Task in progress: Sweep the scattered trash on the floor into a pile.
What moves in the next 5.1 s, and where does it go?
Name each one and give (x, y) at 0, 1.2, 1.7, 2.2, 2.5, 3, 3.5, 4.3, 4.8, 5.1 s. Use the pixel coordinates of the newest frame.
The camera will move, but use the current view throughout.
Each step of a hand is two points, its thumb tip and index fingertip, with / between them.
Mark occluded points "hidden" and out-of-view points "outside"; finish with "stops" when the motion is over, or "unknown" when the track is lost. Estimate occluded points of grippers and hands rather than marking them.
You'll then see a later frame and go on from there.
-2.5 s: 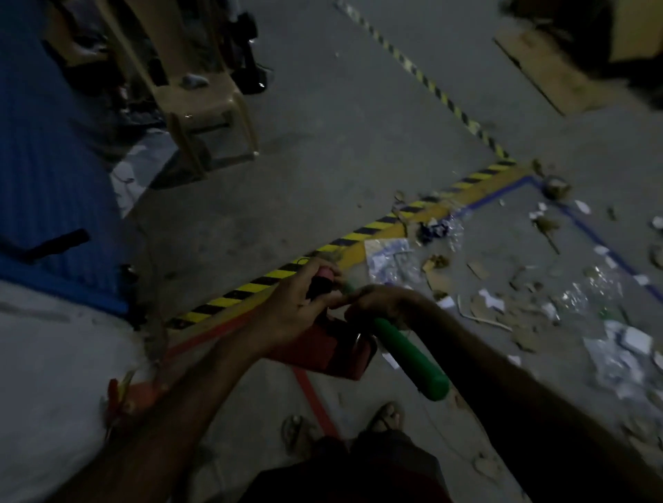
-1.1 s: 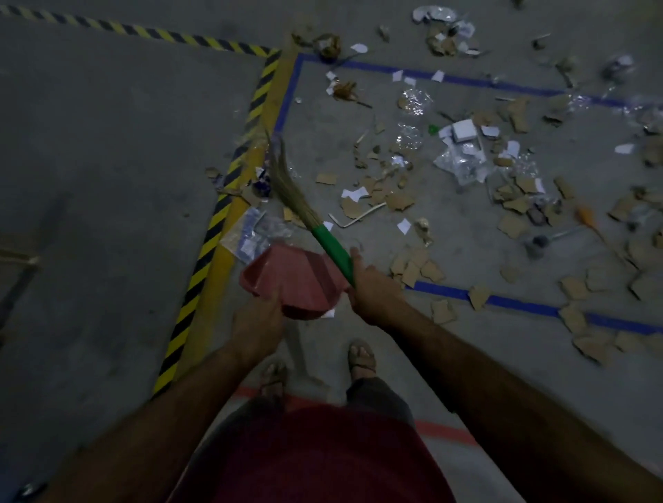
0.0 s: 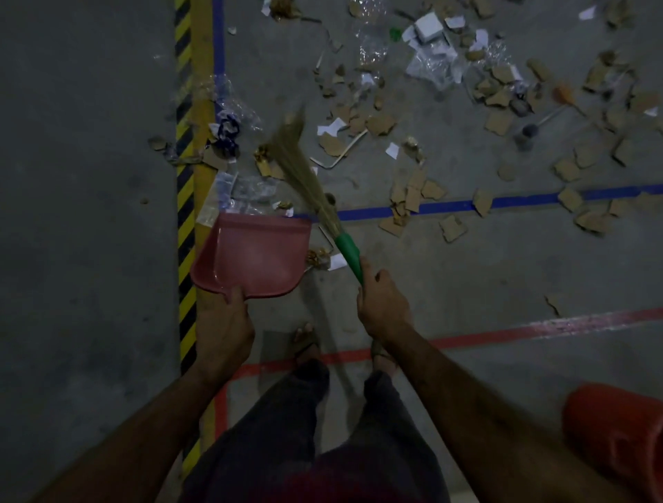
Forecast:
red plastic dustpan: (254, 255) (294, 312) (301, 306) (282, 279) (255, 284) (277, 276) (307, 232) (259, 275) (300, 243) (304, 229)
grass broom with green handle: (344, 243) (394, 351) (443, 298) (456, 292) (381, 328) (402, 285) (480, 233) (349, 291) (413, 233) (460, 224)
small cardboard tube: hidden (329, 205) (329, 205) (329, 205) (329, 205) (329, 205) (329, 205) (329, 205) (354, 178) (402, 135)
left hand: (232, 312)/(238, 303) (295, 363)/(287, 347) (298, 345)/(288, 335) (273, 318)/(269, 310) (250, 329)/(244, 321) (272, 316)/(268, 304) (302, 271)/(297, 262) (268, 321)/(258, 308) (298, 280)/(292, 275) (300, 262)/(291, 255)
right hand: (361, 286)/(368, 253) (424, 375)/(400, 350) (464, 318)/(452, 299) (457, 315)/(467, 291) (401, 364)/(396, 337) (415, 304)/(411, 285) (475, 241)/(488, 224) (372, 314)/(354, 291) (424, 253)/(422, 234) (459, 238)/(466, 219)

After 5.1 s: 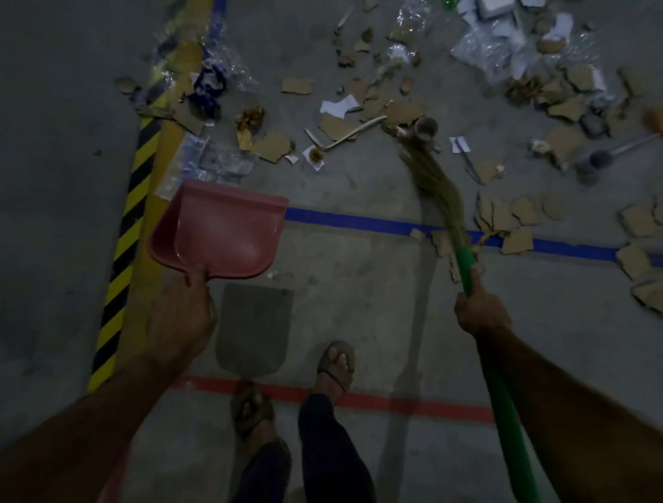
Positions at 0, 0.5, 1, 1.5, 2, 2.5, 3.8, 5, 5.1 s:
red plastic dustpan: (221, 231) (147, 209) (120, 201) (153, 162) (132, 130) (25, 156) (138, 85) outside outside
grass broom with green handle: (468, 272) (337, 300) (227, 255) (374, 228) (369, 218) (185, 249) (311, 147) (135, 129) (164, 130)
clear plastic bag: (205, 164) (205, 164) (196, 150) (293, 142) (384, 67) stops
small cardboard tube: (425, 131) (455, 117) stops
crumpled blue wrapper: (207, 91) (207, 91) (207, 91) (207, 91) (207, 91) (207, 91) (207, 91) (207, 91) (217, 78)
left hand: (196, 282)/(195, 267) (132, 278)/(130, 263) (98, 255)/(102, 246) (128, 209)/(134, 201) (110, 189)/(115, 178) (14, 219)/(14, 197) (120, 140)/(121, 129) outside outside
right hand: (462, 293)/(480, 267) (345, 356)/(354, 317) (235, 288)/(235, 262) (364, 242)/(386, 223) (360, 267)/(383, 231) (203, 275)/(192, 248) (317, 200)/(327, 156) (130, 159)/(146, 136) (155, 155)/(174, 135)

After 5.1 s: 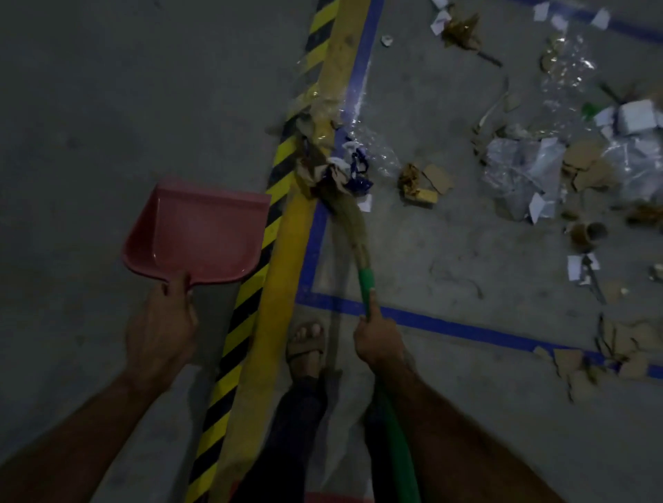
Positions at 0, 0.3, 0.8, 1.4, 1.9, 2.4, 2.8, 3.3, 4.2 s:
red plastic dustpan: (199, 232) (282, 211) (343, 178) (216, 143) (249, 154) (400, 97) (457, 48) (436, 5) outside
grass broom with green handle: (367, 284) (470, 294) (617, 313) (448, 266) (385, 236) (606, 231) outside (653, 191) (644, 162)
crumpled blue wrapper: (354, 169) (431, 150) (474, 153) (474, 153) (474, 153) (580, 113) outside hidden hidden
left hand: (185, 298)/(181, 279) (258, 261)/(257, 245) (319, 232)/(312, 220) (201, 219)/(196, 200) (235, 216)/(226, 199) (371, 152)/(374, 134) (425, 105)/(427, 84) (403, 70)/(404, 49) (324, 24)/(321, 12)
right hand: (361, 316)/(376, 288) (458, 310)/(480, 289) (598, 334)/(632, 318) (458, 331)/(474, 285) (393, 272)/(391, 239) (594, 241)/(618, 226) (661, 253)/outside (626, 241)/outside (634, 204)/(656, 192)

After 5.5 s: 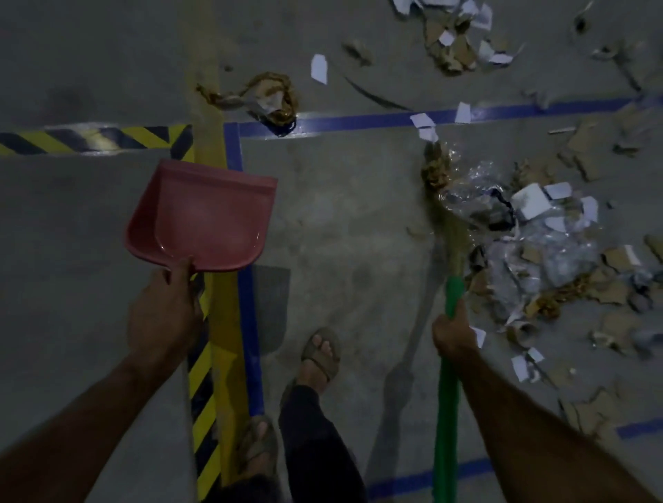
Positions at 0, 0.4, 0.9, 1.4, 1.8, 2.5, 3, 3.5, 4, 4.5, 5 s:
red plastic dustpan: (204, 218) (214, 162) (145, 113) (78, 101) (3, 85) (183, 27) outside outside outside outside outside
grass broom with green handle: (454, 301) (496, 292) (425, 318) (325, 248) (167, 154) (392, 198) (440, 168) (212, 86) (354, 117) (469, 135) outside
left hand: (189, 289)/(185, 265) (189, 245)/(189, 214) (108, 185)/(110, 160) (49, 178)/(49, 152) outside (149, 87)/(151, 68) (158, 0)/outside outside outside outside outside
right hand: (437, 322)/(464, 299) (484, 338)/(512, 316) (420, 350)/(439, 325) (323, 321)/(340, 266) (190, 194)/(177, 157) (372, 212)/(402, 202) (411, 212)/(447, 186) (218, 108)/(218, 79) (338, 122)/(371, 121) (434, 153)/(473, 152) (335, 23)/outside

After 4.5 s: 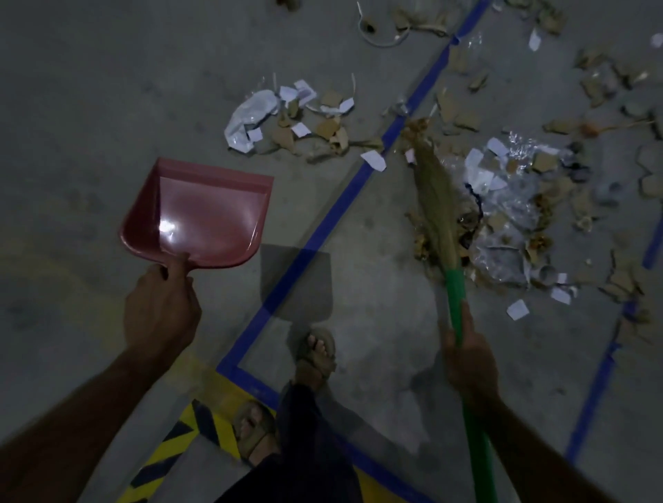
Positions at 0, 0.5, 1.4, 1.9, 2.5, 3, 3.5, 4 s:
red plastic dustpan: (199, 215) (138, 128) (153, 38) outside outside outside outside outside
grass broom with green handle: (455, 290) (299, 279) (387, 185) (391, 159) (230, 82) (390, 121) (493, 89) (375, 53)
long crumpled white paper: (250, 117) (250, 117) (250, 117) (250, 117) (250, 117) (432, 121) hidden hidden
left hand: (183, 288)/(182, 261) (126, 210)/(123, 182) (120, 91)/(126, 70) (112, 41)/(118, 20) outside outside outside outside
right hand: (449, 330)/(471, 302) (311, 338)/(303, 294) (370, 196)/(389, 193) (363, 200)/(395, 178) (237, 115)/(244, 90) (377, 128)/(394, 127) (470, 102)/(493, 104) (356, 84)/(374, 71)

